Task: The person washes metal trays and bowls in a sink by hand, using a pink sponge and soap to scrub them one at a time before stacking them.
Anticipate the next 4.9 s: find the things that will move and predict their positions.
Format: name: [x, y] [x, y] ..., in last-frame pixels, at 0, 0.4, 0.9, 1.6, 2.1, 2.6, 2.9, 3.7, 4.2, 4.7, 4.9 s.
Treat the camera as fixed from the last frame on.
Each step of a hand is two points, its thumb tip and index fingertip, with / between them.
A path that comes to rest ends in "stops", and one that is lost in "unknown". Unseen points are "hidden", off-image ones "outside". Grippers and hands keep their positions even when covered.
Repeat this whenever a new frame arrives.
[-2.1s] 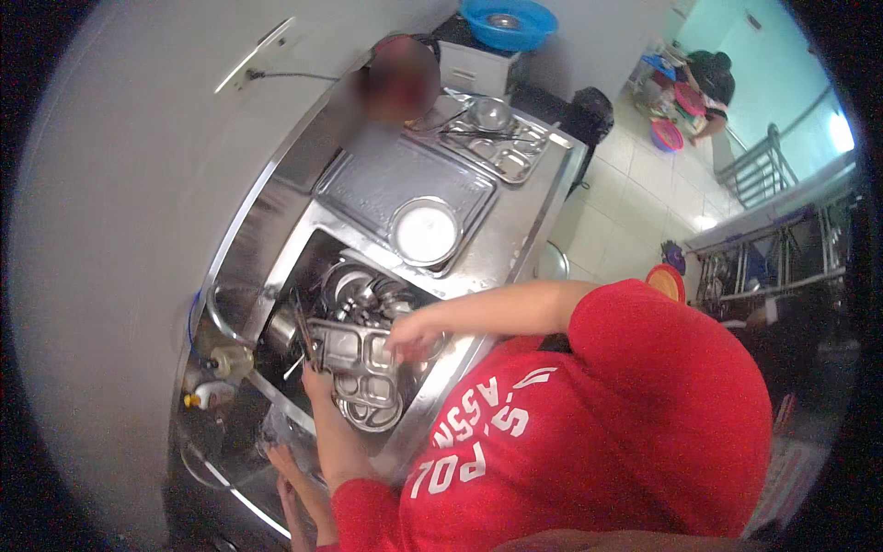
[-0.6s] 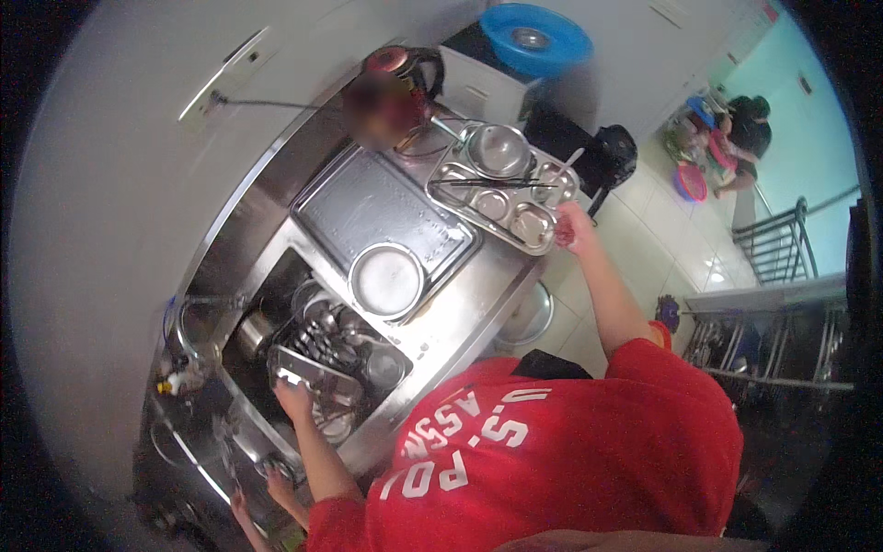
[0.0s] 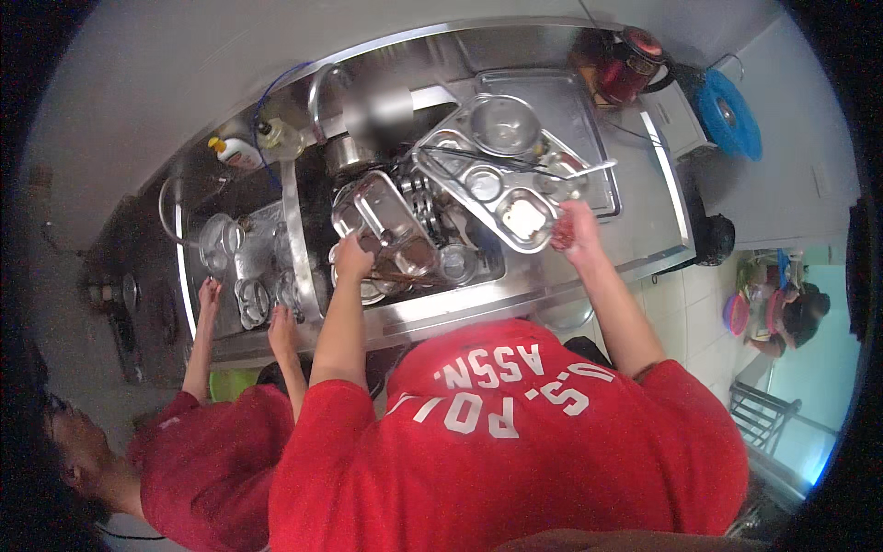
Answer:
steel compartment tray: [382, 221] [381, 216] [386, 217] [374, 245] [366, 244] [360, 247] [335, 231] [384, 214] [378, 225] [398, 236] [404, 236]
steel compartment tray with utensils: [497, 177] [416, 180] [419, 174] stops
small steel bowl: [504, 124] [417, 132] [437, 133] stops
pink sponge: [560, 232] [471, 225] [457, 220] [524, 188] [542, 189] [543, 193] [548, 196] [358, 228] [357, 243] [353, 208] [347, 200]
left hand: [368, 252]/[357, 235] [368, 242]/[359, 228] [363, 235]/[348, 223] [328, 240]/[321, 239] [319, 230]/[312, 225] [303, 239]/[302, 234] [277, 242]/[274, 242] [360, 254]/[350, 234] [364, 266]/[354, 244] [362, 280]/[353, 253] [366, 281]/[358, 252]
right hand: [565, 201]/[571, 211] [475, 201]/[477, 206] [463, 199]/[453, 203] [521, 168]/[520, 175] [540, 200]/[544, 187] [540, 173]/[537, 186] [544, 179]/[542, 180] [366, 232]/[356, 213] [366, 247]/[358, 237] [350, 211]/[346, 199] [344, 209]/[341, 194]

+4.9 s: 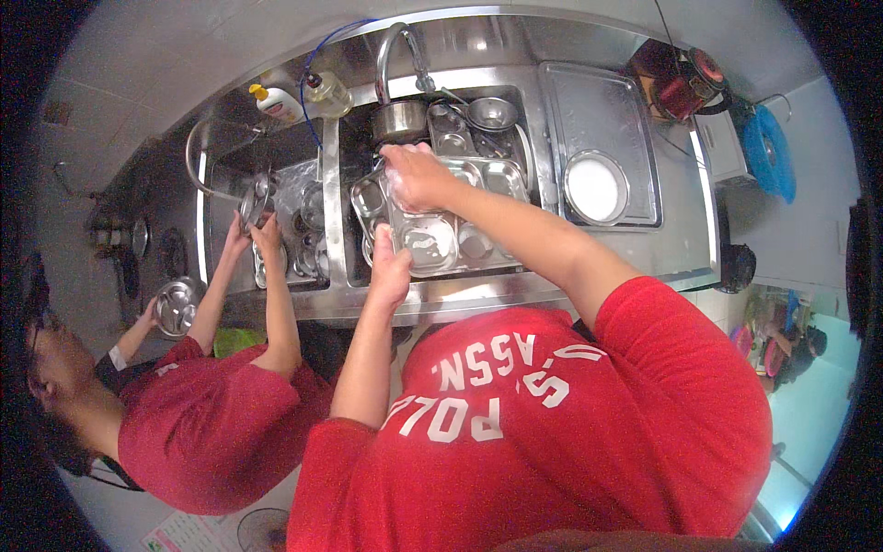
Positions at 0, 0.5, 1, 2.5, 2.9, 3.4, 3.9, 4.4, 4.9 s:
steel compartment tray: [453, 214] [432, 213] [455, 218] [416, 193] [405, 177] [400, 196] [383, 171] [445, 194] [437, 192]
pink sponge: [396, 168] [425, 173] [397, 170] [417, 195] [409, 214] [444, 190] [469, 173] [496, 173] [497, 162]
left hand: [407, 255]/[401, 224] [390, 256]/[382, 230] [401, 238]/[399, 218] [383, 223]/[383, 207] [371, 211]/[371, 198] [367, 222]/[370, 206] [358, 227]/[350, 207] [412, 243]/[413, 206] [394, 229]/[401, 220]
right hand: [391, 177]/[390, 161] [423, 175]/[423, 157] [399, 182]/[388, 164] [420, 205]/[414, 192] [417, 231]/[407, 216] [441, 198]/[438, 187] [475, 154]/[464, 158] [488, 141]/[475, 149] [490, 148]/[491, 154]

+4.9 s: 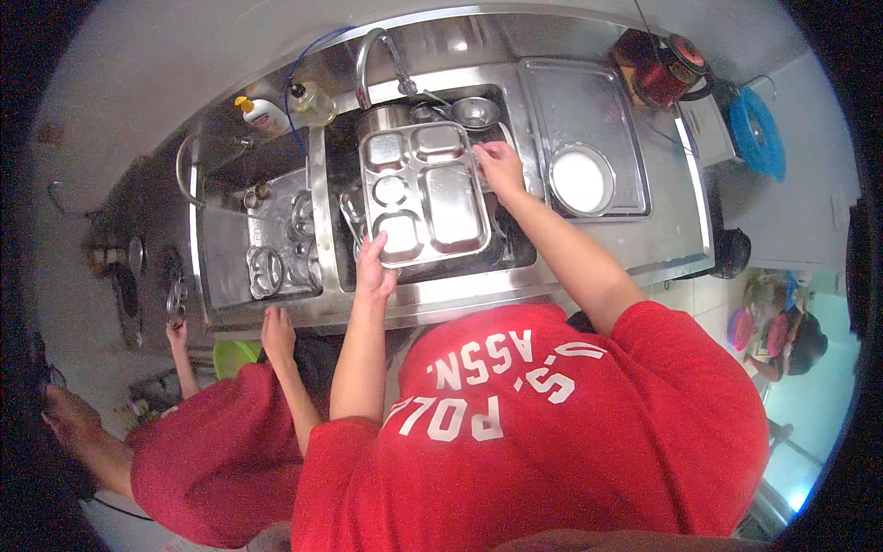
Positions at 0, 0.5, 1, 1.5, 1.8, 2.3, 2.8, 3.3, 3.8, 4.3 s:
steel compartment tray: [424, 193] [420, 186] [430, 212] [421, 201] [420, 187] [440, 193] [404, 214] [431, 214] [402, 202] [382, 166]
pink sponge: [481, 160] [389, 213] [378, 161] [409, 149] [405, 203] [413, 151] [414, 171] [406, 178] [442, 175] [399, 232]
left hand: [382, 232]/[388, 223] [382, 218]/[394, 211] [385, 221]/[398, 222] [376, 234]/[390, 235] [370, 227]/[385, 225] [371, 225]/[385, 223] [355, 236]/[370, 232] [369, 226]/[384, 226] [352, 232]/[364, 224] [369, 228]/[382, 227]
right hand: [474, 147]/[476, 153] [405, 229]/[386, 209] [386, 171]/[373, 157] [414, 160]/[406, 149] [415, 215]/[408, 203] [409, 152]/[413, 147] [422, 177]/[427, 179] [410, 187]/[402, 171] [439, 179]/[438, 170] [405, 259]/[385, 238]

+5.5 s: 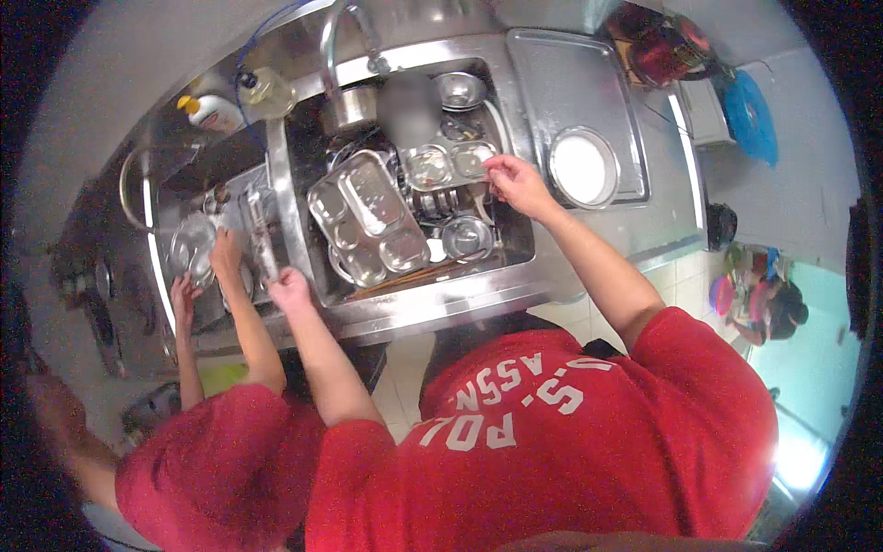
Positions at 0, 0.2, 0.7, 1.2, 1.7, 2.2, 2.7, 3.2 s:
steel compartment tray: [259, 237] [264, 219] [257, 205] [258, 198] stops
steel compartment tray: [367, 221] [367, 221] [367, 221] [367, 221] [428, 184] [503, 166] [434, 183] [469, 193]
pink sponge: [494, 178] [513, 184] [530, 202] [589, 158] [586, 173] [604, 169] stops
left hand: [271, 257]/[278, 247] [262, 253]/[268, 251] [252, 241]/[261, 242] [274, 215]/[270, 216] [357, 162]/[344, 157] [318, 192]/[315, 188] [293, 213]/[284, 212] [326, 224]/[317, 208]
right hand: [504, 172]/[497, 167] [513, 180]/[507, 175] [529, 201]/[523, 195] [582, 163]/[588, 157] [585, 163]/[583, 164] [609, 145]/[608, 154] stops

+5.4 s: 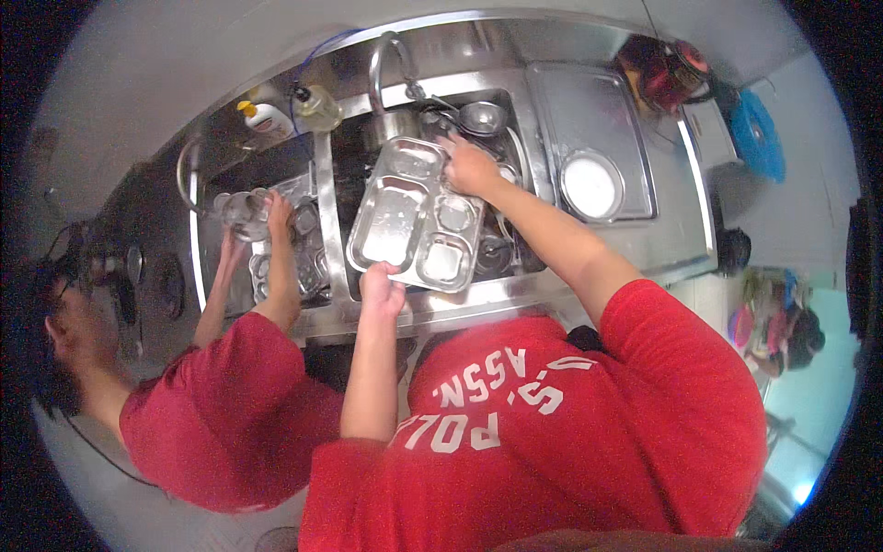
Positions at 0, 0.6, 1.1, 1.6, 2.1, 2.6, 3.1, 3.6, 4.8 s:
steel compartment tray: [418, 214] [430, 213] [432, 207] [444, 206] [455, 221] [445, 225] [434, 235] [438, 236] [440, 227]
pink sponge: [450, 155] [475, 184] [461, 164] [420, 219] [421, 190] [411, 182] [439, 166] [443, 171] [458, 148]
left hand: [391, 265]/[391, 251] [402, 254]/[397, 235] [412, 251]/[408, 239] [415, 252]/[412, 232] [420, 262]/[419, 236] [401, 261]/[396, 230] [382, 269]/[380, 240] [382, 268]/[388, 244] [398, 259]/[393, 231]
right hand: [446, 164]/[440, 139] [465, 180]/[482, 159] [459, 184]/[459, 152] [430, 231]/[406, 210] [420, 198]/[401, 172] [412, 189]/[414, 177] [442, 174]/[439, 141] [444, 182]/[440, 169] [452, 156]/[461, 141]

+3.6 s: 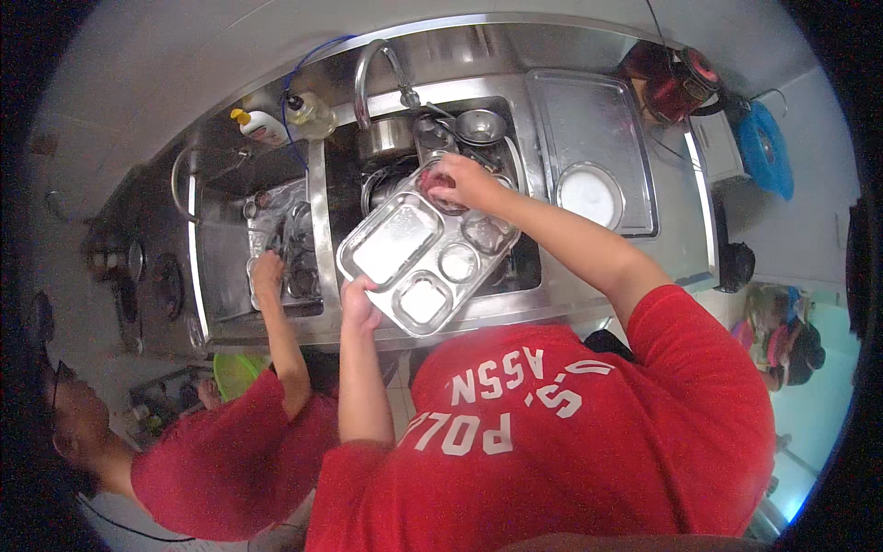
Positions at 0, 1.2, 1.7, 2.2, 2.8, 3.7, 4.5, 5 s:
steel compartment tray: [429, 248] [430, 240] [409, 221] [447, 225] [439, 240] [458, 230] [453, 233] [448, 244]
pink sponge: [435, 182] [451, 159] [476, 182] [458, 159] [435, 188] [402, 249] [413, 243] [412, 258]
left hand: [372, 281]/[379, 255] [387, 272]/[383, 243] [381, 267]/[372, 244] [399, 265]/[400, 242] [395, 244]/[398, 230] [368, 240]/[404, 228] [396, 237]/[411, 226] [367, 234]/[402, 235]
right hand: [435, 194]/[432, 180] [445, 166]/[455, 151] [475, 175]/[484, 171] [474, 166]/[474, 163] [433, 200]/[432, 187] [408, 270]/[399, 251] [410, 257]/[399, 224] [424, 271]/[394, 246]

